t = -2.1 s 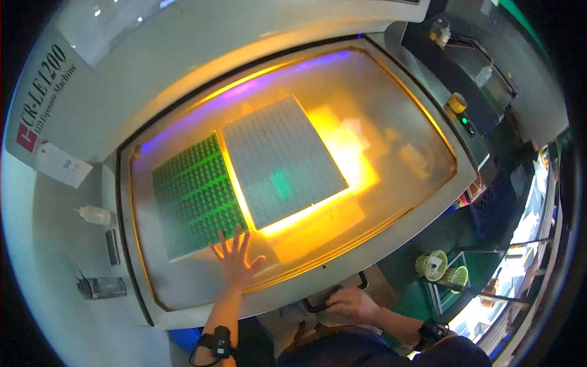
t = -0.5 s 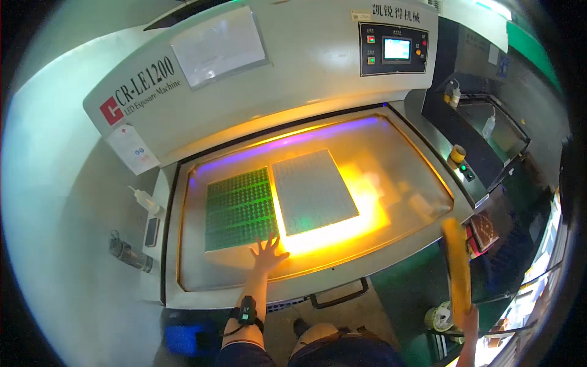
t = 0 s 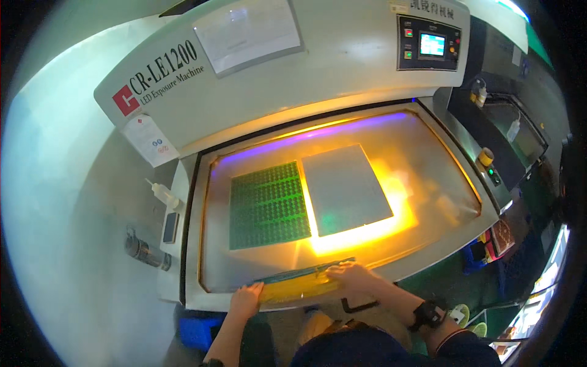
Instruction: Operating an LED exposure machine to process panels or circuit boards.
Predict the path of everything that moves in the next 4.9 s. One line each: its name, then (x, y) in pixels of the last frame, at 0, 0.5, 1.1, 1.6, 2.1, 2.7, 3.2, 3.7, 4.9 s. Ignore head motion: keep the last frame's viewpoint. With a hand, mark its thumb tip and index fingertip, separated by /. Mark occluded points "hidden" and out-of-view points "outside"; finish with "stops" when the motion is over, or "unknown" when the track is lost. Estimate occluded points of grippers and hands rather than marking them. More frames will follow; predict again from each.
yellow squeegee with grey edge: (301, 284) (264, 220) (273, 273) (279, 162) (312, 283) (367, 233) (335, 157) (369, 261) (354, 249)
left hand: (260, 305)/(263, 284) (232, 234)/(240, 220) (238, 291)/(247, 273) (246, 182)/(253, 167) (267, 284)/(273, 265) (329, 259)/(335, 239) (306, 174)/(312, 157) (317, 291)/(329, 270) (314, 274)/(320, 250)
right hand: (341, 282)/(333, 272) (302, 221)/(289, 208) (315, 274)/(301, 260) (304, 172)/(294, 158) (347, 283)/(331, 267) (399, 227)/(390, 220) (366, 155)/(355, 145) (403, 258)/(392, 247) (390, 247)/(380, 236)

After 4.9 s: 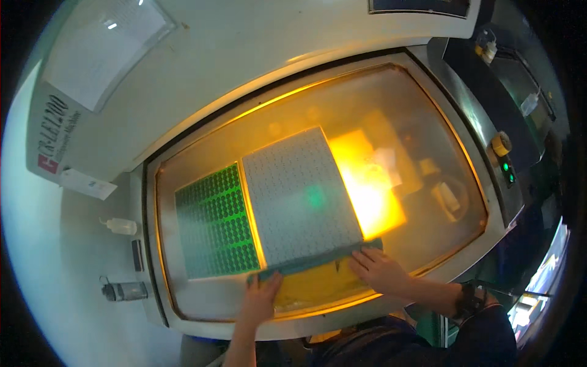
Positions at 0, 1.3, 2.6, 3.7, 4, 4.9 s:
yellow squeegee with grey edge: (316, 279) (316, 270) (359, 272) hidden hidden hidden
dark green patterned circuit panel: hidden hidden (206, 223) (206, 223) (237, 255) (221, 258)
glossy black plastic sheet: hidden hidden (160, 339) (160, 339) (160, 339) (213, 250)
hinged exposure frame lid with black handle: hidden hidden (293, 183) (264, 216) (231, 192) (222, 124)
left hand: (274, 302)/(278, 275) (289, 307)/(288, 283) (225, 337)/(224, 326) (99, 321)/(112, 289) (80, 320)/(92, 277) (202, 287)/(199, 284)
right hand: (364, 275)/(351, 260) (370, 273)/(352, 260) (308, 289)/(321, 277) (264, 296)/(276, 277) (276, 272)/(287, 275) (260, 265)/(267, 265)

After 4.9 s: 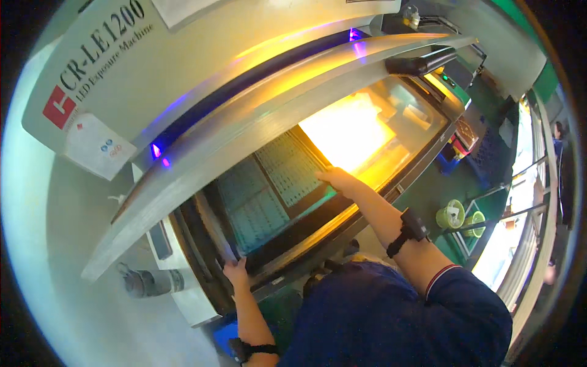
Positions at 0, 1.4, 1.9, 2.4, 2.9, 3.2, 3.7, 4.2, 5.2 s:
dark green patterned circuit panel: (271, 191) (459, 173) (463, 164) (439, 163) (432, 170) (439, 173) (438, 163) (436, 162) (429, 182)
glossy black plastic sheet: (248, 204) (297, 206) (296, 299) (390, 362) (352, 275) (347, 255) (301, 288) (340, 259) hidden
left hand: (243, 255)/(235, 257) (259, 280)/(244, 279) outside outside (334, 280)/(327, 280) (320, 256)/(313, 256) (266, 280)/(266, 282) (297, 263)/(294, 265) (308, 244)/(303, 240)
right hand: (316, 174)/(317, 179) (482, 215)/(477, 214) (489, 203)/(485, 200) (470, 199)/(466, 198) (468, 212)/(464, 210) (483, 213)/(480, 209) (489, 201)/(485, 197) (488, 204)/(486, 199) (473, 231)/(472, 239)

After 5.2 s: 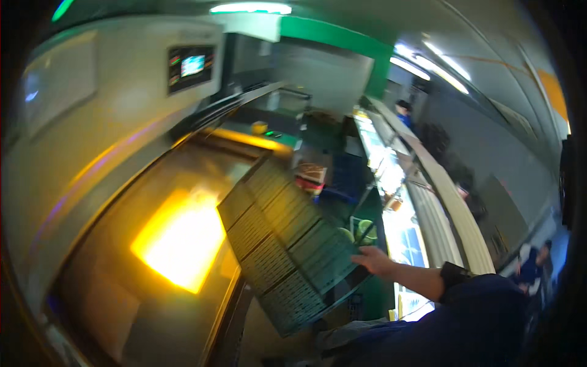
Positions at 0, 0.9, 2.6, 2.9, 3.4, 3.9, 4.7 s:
dark green patterned circuit panel: (286, 246) (376, 161) (391, 122) (391, 122) (391, 122) (391, 122) hidden
light grey panel with dark slots: hidden outside outside outside outside (467, 360) (233, 289)
left hand: (227, 353)/(221, 353) (265, 320)/(266, 322) (293, 247)/(277, 246) (259, 259)/(242, 257) (269, 269)/(251, 256) (360, 294)/(354, 275) (229, 327)/(220, 319)
right hand: (352, 258)/(357, 262) (412, 191)/(407, 192) (363, 144)/(364, 144) (329, 206)/(324, 207) (402, 236)/(410, 221) (447, 353)/(464, 340) (366, 325)/(357, 308)

